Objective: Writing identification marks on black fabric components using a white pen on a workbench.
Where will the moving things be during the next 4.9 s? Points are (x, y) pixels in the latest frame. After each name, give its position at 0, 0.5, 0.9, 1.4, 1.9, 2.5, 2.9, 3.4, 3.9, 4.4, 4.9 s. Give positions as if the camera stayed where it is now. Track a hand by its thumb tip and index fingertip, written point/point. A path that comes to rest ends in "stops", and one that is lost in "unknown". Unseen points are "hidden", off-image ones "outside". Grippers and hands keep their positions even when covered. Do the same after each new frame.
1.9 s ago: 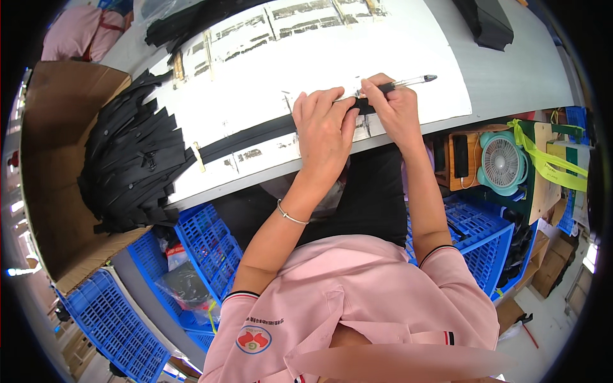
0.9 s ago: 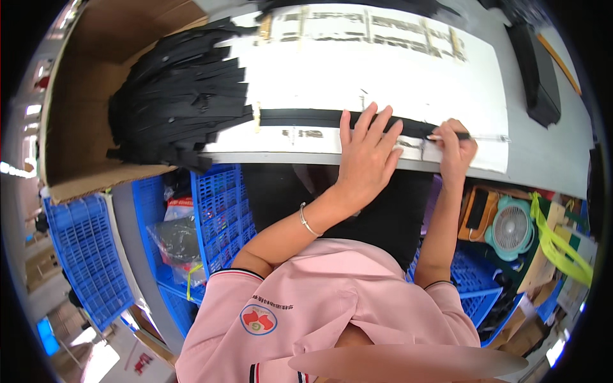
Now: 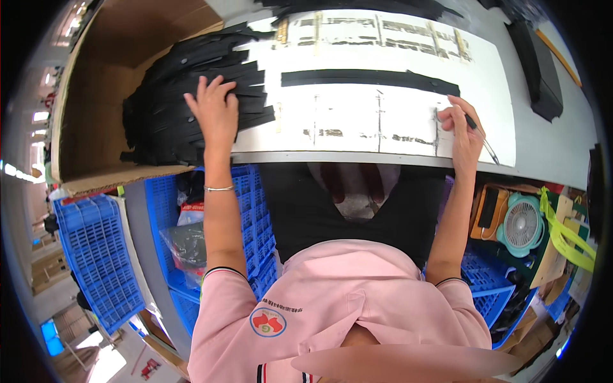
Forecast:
marking pen with black grip: (477, 130) (451, 150) (436, 169) (453, 167) (454, 168) (465, 169) (387, 114) (357, 104) (355, 107) (396, 115) (420, 112)
black zipper strip: hidden (331, 104) (351, 107) (366, 105) (368, 112) (371, 120) (366, 119) (367, 120) (374, 122) (366, 120) (367, 121)
left hand: (230, 96)/(231, 85) (393, 132)/(391, 110) (394, 143)/(389, 109) (342, 116)/(327, 85) (308, 116)/(297, 91) (325, 148)/(301, 116) (328, 148)/(302, 116) (330, 148)/(306, 115) (329, 148)/(304, 116) (328, 149)/(303, 117) (371, 159)/(359, 119)
right hand: (455, 106)/(448, 98) (441, 122)/(446, 108) (428, 151)/(436, 133) (444, 147)/(451, 131) (449, 146)/(454, 133) (458, 145)/(464, 129) (353, 106)/(345, 104) (325, 105)/(328, 109) (324, 115)/(328, 122) (363, 111)/(359, 120) (392, 105)/(391, 119)

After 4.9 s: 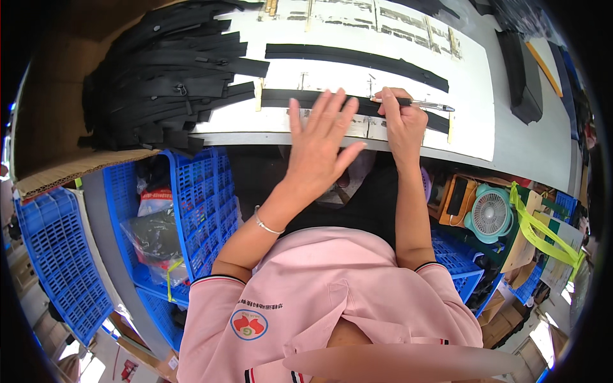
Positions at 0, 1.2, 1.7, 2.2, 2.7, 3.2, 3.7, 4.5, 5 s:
marking pen with black grip: (412, 102) (463, 120) (449, 116) (448, 121) (459, 127) (467, 131) (463, 125) (462, 125) (415, 161)
black zipper strip: (355, 105) (353, 106) (347, 107) (347, 106) (350, 107) (362, 60) (366, 55) stops
black zipper strip: hidden hidden hidden hidden hidden hidden (181, 64) (263, 83) (349, 110)
left hand: (358, 145)/(351, 102) (357, 140)/(356, 110) (412, 124)/(413, 113) (411, 124)/(413, 114) (398, 138)/(403, 114) (382, 83)/(386, 61) (229, 64)/(230, 57) (306, 77)/(303, 68) (403, 129)/(399, 116)
right hand: (385, 92)/(380, 106) (444, 105)/(432, 110) (432, 103)/(422, 109) (429, 112)/(423, 120) (438, 116)/(429, 122) (449, 113)/(438, 114) (446, 109)/(435, 111) (442, 108)/(433, 107) (411, 136)/(426, 122)

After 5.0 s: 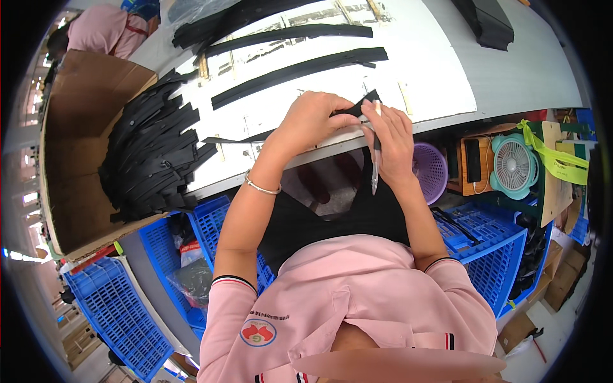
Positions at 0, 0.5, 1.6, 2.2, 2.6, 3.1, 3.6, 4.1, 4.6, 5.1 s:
marking pen with black grip: (376, 148) (397, 142) (406, 138) (283, 107) (281, 111) (278, 118) (347, 94) (345, 96) (340, 98) (402, 90)
black zipper strip: (292, 130) (306, 119) (305, 119) (306, 121) (307, 122) (305, 121) (309, 120) (307, 121) (307, 121) (301, 123)
left hand: (352, 122)/(346, 112) (311, 124)/(302, 105) (275, 159)/(254, 136) (278, 158)/(245, 136) (278, 159)/(245, 137) (277, 159)/(245, 137) (275, 160)/(245, 139) (317, 156)/(297, 127) (315, 155)/(297, 130) (311, 156)/(295, 131)
right hand: (365, 125)/(367, 105) (388, 121)/(387, 102) (394, 111)/(387, 96) (254, 122)/(263, 123) (254, 125)/(263, 125) (257, 135)/(268, 139) (316, 99)/(320, 110) (314, 101)/(319, 109) (313, 108)/(317, 117) (366, 91)/(360, 102)

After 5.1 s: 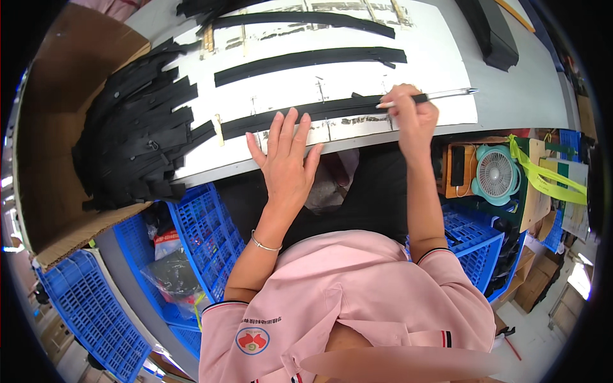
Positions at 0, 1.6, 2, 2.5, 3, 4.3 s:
marking pen with black grip: (426, 97) (413, 99) (432, 99) (441, 101) (436, 101) (381, 149)
black zipper strip: (311, 112) (310, 112) (313, 113) (313, 74) (316, 61) (316, 61)
black zipper strip: hidden hidden hidden hidden (152, 153) (260, 124)
left hand: (319, 148)/(307, 119) (378, 112)/(376, 102) (372, 123)/(370, 101) (331, 96)/(330, 71) (198, 135)/(194, 128) (266, 118)/(262, 117)
right hand: (391, 91)/(382, 101) (388, 96)/(387, 103) (403, 95)/(398, 103) (417, 83)/(407, 77) (408, 83)/(400, 79) (369, 124)/(371, 111)

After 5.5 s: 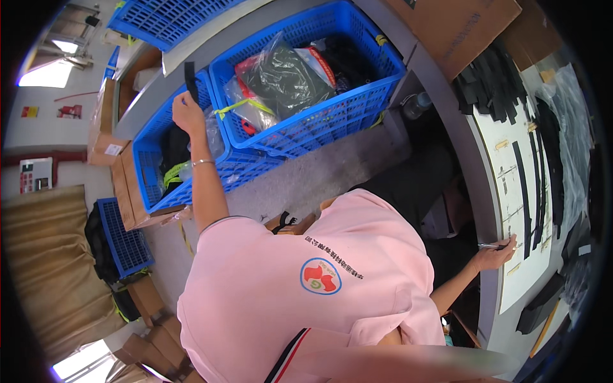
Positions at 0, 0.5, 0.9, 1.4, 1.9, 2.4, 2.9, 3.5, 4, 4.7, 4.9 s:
marking pen with black grip: (495, 246) (489, 247) (489, 245) (514, 224) (509, 241) (505, 249) (493, 244) (488, 272) (516, 253) (513, 193) (513, 192)
black zipper strip: hidden hidden hidden hidden hidden (492, 75) (505, 187) (502, 204) (507, 201) stops
left hand: (189, 91)/(187, 93) (269, 101)/(261, 91) (470, 113)/(481, 110) (485, 91)/(487, 92) (486, 89)/(489, 87) (493, 99)/(497, 100) (498, 216)/(509, 224) (483, 187)/(496, 165) stops
right hand: (508, 240)/(515, 234) (502, 241)/(510, 235) (499, 238)/(508, 233) (516, 219)/(525, 214) (513, 231)/(524, 230) (510, 237)/(520, 237) (496, 233)/(510, 235) (496, 262)/(505, 261) (518, 229)/(520, 223) (507, 172)/(503, 173) (509, 172)/(505, 172)

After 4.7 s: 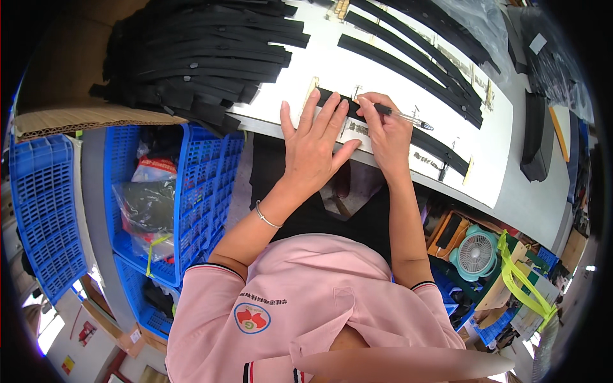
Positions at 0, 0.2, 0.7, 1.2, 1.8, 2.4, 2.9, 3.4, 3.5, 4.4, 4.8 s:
marking pen with black grip: (393, 114) (391, 114) (386, 115) (447, 139) (438, 140) (478, 165) (474, 161) (468, 160) (466, 160) (475, 171) (482, 176)
black zipper strip: (397, 126) (397, 126) (397, 128) (398, 129) (393, 127) (388, 126) (391, 127) (390, 127) (389, 128) (390, 128) (409, 77)
right hand: (360, 102)/(361, 102) (362, 101)/(361, 101) (356, 112)/(355, 119) (425, 124)/(418, 124) (417, 127)/(410, 133) (457, 149)/(448, 151) (461, 146)/(452, 147) (455, 146)/(447, 147) (453, 146)/(447, 147) (459, 158)/(450, 162) (468, 159)/(461, 158)

